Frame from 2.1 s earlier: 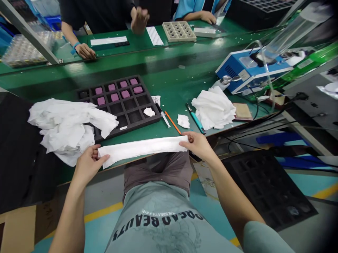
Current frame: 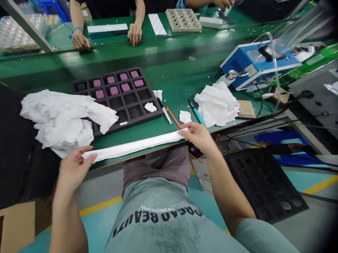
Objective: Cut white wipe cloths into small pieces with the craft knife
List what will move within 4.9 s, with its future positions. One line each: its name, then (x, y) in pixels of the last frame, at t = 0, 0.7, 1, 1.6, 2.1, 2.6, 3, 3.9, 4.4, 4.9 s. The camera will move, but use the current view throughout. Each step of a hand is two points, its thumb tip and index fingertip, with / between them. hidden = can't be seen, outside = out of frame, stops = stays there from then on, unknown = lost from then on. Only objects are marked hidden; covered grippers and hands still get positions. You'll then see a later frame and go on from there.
folded white cloth strip: (136, 146) (137, 147) (124, 152) (130, 145) (132, 143) (132, 144) (132, 144) (128, 145) (143, 138) (159, 157)
teal craft knife: (196, 113) (196, 113) (196, 113) (196, 113) (199, 114) (208, 127) (162, 160) (164, 150) (167, 151) (176, 161)
left hand: (95, 154)/(90, 149) (167, 156)/(164, 141) (130, 159)/(132, 148) (137, 137)/(133, 137) (139, 138)/(137, 141) (148, 132)/(144, 128) (142, 135)/(140, 132) (134, 141)/(136, 139) (159, 141)/(160, 134) (167, 157)/(157, 165)
right hand: (180, 132)/(182, 130) (177, 130)/(178, 127) (142, 141)/(143, 134) (189, 120)/(189, 118) (199, 119)/(199, 114) (205, 133)/(201, 130) (160, 162)/(160, 163) (164, 155)/(162, 156) (168, 158)/(165, 158) (172, 166)/(169, 165)

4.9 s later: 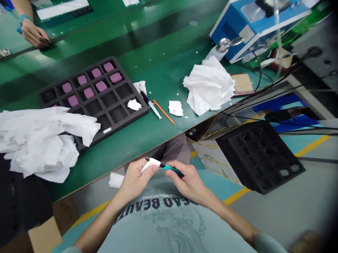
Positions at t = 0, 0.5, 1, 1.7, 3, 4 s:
folded white cloth strip: (149, 165) (155, 173) (158, 171) (156, 180) (148, 158) (139, 153)
teal craft knife: (167, 168) (178, 173) (176, 169) (182, 180) (186, 152) (164, 160)
left hand: (158, 165)/(150, 173) (166, 176)/(155, 186) (166, 178)/(160, 186) (166, 184)/(158, 193) (149, 168)/(149, 151) (141, 150)/(132, 135)
right hand: (166, 170)/(163, 169) (174, 175)/(174, 185) (175, 175)/(171, 180) (174, 179)/(169, 181) (163, 130)/(165, 133) (167, 160)/(161, 158)

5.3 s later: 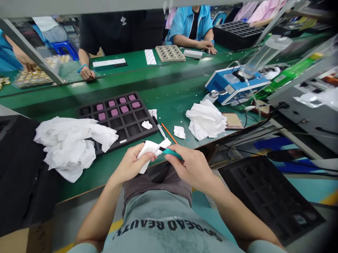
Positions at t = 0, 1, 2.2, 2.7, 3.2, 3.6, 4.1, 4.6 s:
folded white cloth strip: (148, 153) (154, 179) (155, 191) (157, 187) (161, 156) (164, 142) hidden hidden
teal craft knife: (168, 152) (168, 180) (174, 192) (172, 187) (186, 166) (196, 151) (217, 160) (229, 132)
short folded white cloth piece: (165, 144) (165, 144) (165, 144) (165, 144) (165, 144) (169, 136) hidden hidden
left hand: (155, 153)/(155, 156) (160, 178)/(152, 190) (166, 194)/(152, 204) (167, 193)/(153, 203) (165, 158)/(161, 156) (165, 144)/(166, 139) (209, 89)/(208, 89) (166, 149)/(166, 138)
right hand: (167, 155)/(164, 152) (168, 183)/(162, 177) (174, 191)/(167, 187) (177, 189)/(171, 184) unknown

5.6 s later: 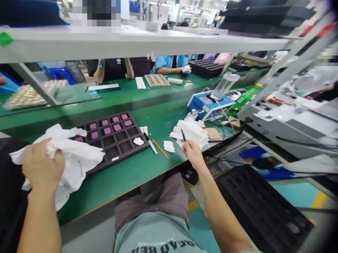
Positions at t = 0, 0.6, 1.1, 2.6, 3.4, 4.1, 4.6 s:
teal craft knife: (185, 143) (163, 140) (142, 112) (182, 97) (197, 90) (118, 112) (117, 104)
ragged triangular white cloth: (82, 151) (89, 140) (110, 126) (116, 117) (116, 111) (92, 128) (97, 118)
bunch of crumpled white cloths: (59, 160) (77, 148) (59, 176) (68, 177) stops
left hand: (60, 147)/(56, 134) (71, 136)/(67, 126) (61, 163)/(65, 150) (67, 100)/(71, 108) (27, 96)/(19, 117) (48, 81)/(45, 107) (44, 93)/(54, 117)
right hand: (184, 143)/(180, 143) (151, 145)/(151, 135) (129, 109)/(132, 111) (165, 91)/(168, 97) (196, 68)/(193, 78) (93, 118)/(102, 108) (94, 108)/(107, 112)

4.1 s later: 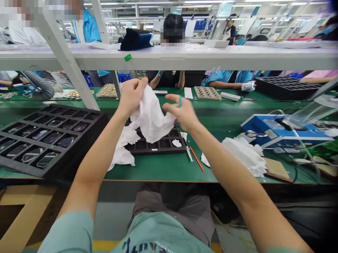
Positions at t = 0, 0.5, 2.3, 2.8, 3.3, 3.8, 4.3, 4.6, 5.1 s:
teal craft knife: (180, 105) (183, 99) (170, 103) (133, 118) (136, 98) (185, 72) (199, 87) (200, 92) (223, 108)
ragged triangular white cloth: (151, 115) (157, 108) (161, 121) (146, 140) (146, 140) (146, 140) (146, 140) (146, 140) hidden
bunch of crumpled white cloths: (121, 148) (121, 148) hidden hidden (101, 166) (110, 134) (127, 136) (133, 138) (133, 138)
wide white wipe cloth: hidden hidden (117, 142) (117, 142) (116, 117) (163, 101) (172, 114) (176, 120) (176, 123)
left hand: (147, 76)/(138, 92) (142, 83)/(138, 99) unknown
right hand: (163, 105)/(167, 101) (166, 98)/(170, 104) (161, 99)/(163, 111) (128, 122)/(128, 122) (124, 101)/(129, 100) (171, 65)/(180, 76) (183, 80)/(191, 89) (181, 88)/(187, 92) (205, 102)/(209, 108)

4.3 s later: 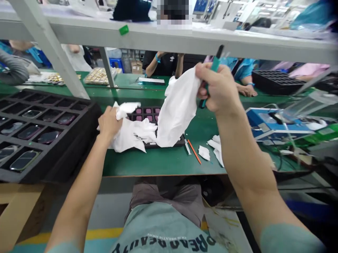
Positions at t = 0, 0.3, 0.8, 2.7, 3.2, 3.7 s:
teal craft knife: (212, 73) (213, 79) (233, 100) hidden hidden outside
bunch of crumpled white cloths: (124, 130) (134, 135) stops
wide white wipe cloth: (178, 105) (183, 113) (182, 116) (178, 116) (177, 120) (175, 125)
left hand: (122, 115)/(120, 111) (147, 127)/(140, 104) (155, 97)/(150, 110) (137, 74)/(134, 82) unknown
right hand: (195, 63)/(201, 75) (190, 73)/(196, 79) (215, 93)/(216, 100) unknown

